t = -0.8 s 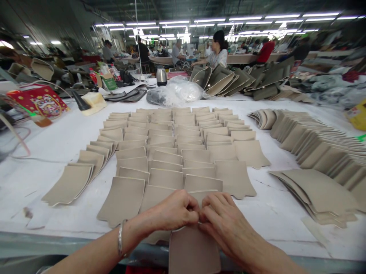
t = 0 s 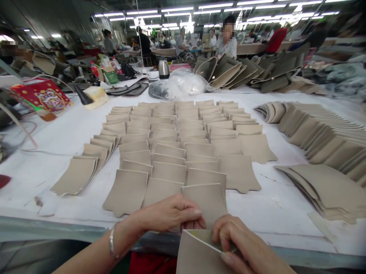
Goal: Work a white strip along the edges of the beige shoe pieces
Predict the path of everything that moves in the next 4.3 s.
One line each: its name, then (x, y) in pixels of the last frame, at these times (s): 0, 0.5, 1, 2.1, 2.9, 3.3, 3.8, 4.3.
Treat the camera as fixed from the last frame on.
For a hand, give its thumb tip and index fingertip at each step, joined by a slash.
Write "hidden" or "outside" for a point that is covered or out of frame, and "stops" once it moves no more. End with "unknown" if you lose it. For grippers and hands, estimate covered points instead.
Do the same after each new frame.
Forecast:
beige shoe piece with white edge: (199, 255) (197, 261) (200, 262) (207, 264) (203, 264) (209, 266) (220, 264) (220, 264)
left hand: (206, 221)/(202, 237) (187, 247)/(179, 255) (184, 246)/(185, 259) (194, 236)/(193, 247) (200, 237)/(198, 250) (205, 250)/(212, 257) (206, 244)/(212, 257) (210, 246)/(210, 259)
right hand: (217, 244)/(224, 255) (218, 238)/(218, 252) (218, 238)/(215, 249) (220, 238)/(220, 251) (222, 243)/(224, 259) (223, 241)/(223, 254) (218, 238)/(223, 252) (235, 245)/(237, 261)

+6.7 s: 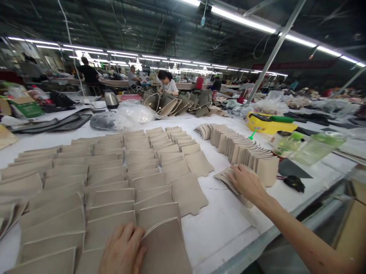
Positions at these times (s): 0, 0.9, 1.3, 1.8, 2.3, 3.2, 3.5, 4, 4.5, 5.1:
beige shoe piece with white edge: (165, 250) outside outside outside outside outside outside outside outside outside
left hand: (139, 244)/(146, 240) outside outside outside outside outside outside outside outside outside
right hand: (230, 173)/(232, 171) (175, 273)/outside outside outside outside outside outside outside outside outside

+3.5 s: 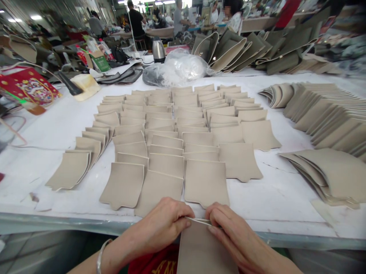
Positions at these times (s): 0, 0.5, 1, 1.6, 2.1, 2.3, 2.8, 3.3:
beige shoe piece with white edge: (203, 250) (206, 253) (212, 260) (216, 261) (223, 263) (226, 265) (225, 262) (224, 261)
left hand: (188, 223)/(189, 236) (191, 222)/(193, 238) (204, 231)/(199, 242) (207, 231)/(204, 241) (215, 234)/(219, 242) (217, 233)/(218, 244) (215, 230)/(216, 243) (216, 231)/(220, 239)
right hand: (214, 224)/(213, 235) (214, 225)/(214, 238) (218, 229)/(221, 244) (229, 235)/(219, 221) (231, 236)/(222, 223) (235, 238)/(227, 225) (237, 229)/(229, 227) (227, 232)/(228, 239)

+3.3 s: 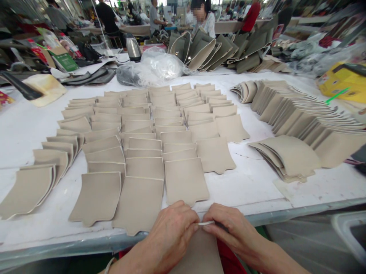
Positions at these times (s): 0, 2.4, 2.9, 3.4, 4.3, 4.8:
beige shoe piece with tab: (216, 155) (216, 155) (243, 143) (194, 217) (181, 237) (186, 241)
right hand: (203, 224)/(205, 231) (241, 142)/(242, 135) (253, 129)/(250, 138) (207, 209)/(206, 215) (197, 216)/(189, 220) (192, 214)/(191, 222)

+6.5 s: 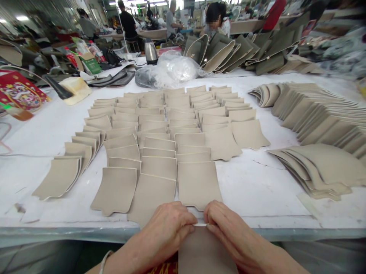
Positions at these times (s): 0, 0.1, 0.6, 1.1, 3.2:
beige shoe piece with tab: (203, 253) (203, 254) (213, 253) (213, 251) hidden
left hand: (191, 227)/(188, 240) (197, 228)/(195, 240) (203, 227)/(203, 238) (203, 224)/(204, 233) unknown
right hand: (212, 223)/(208, 234) (213, 223)/(209, 233) (216, 228)/(218, 232) (218, 227)/(224, 231) outside

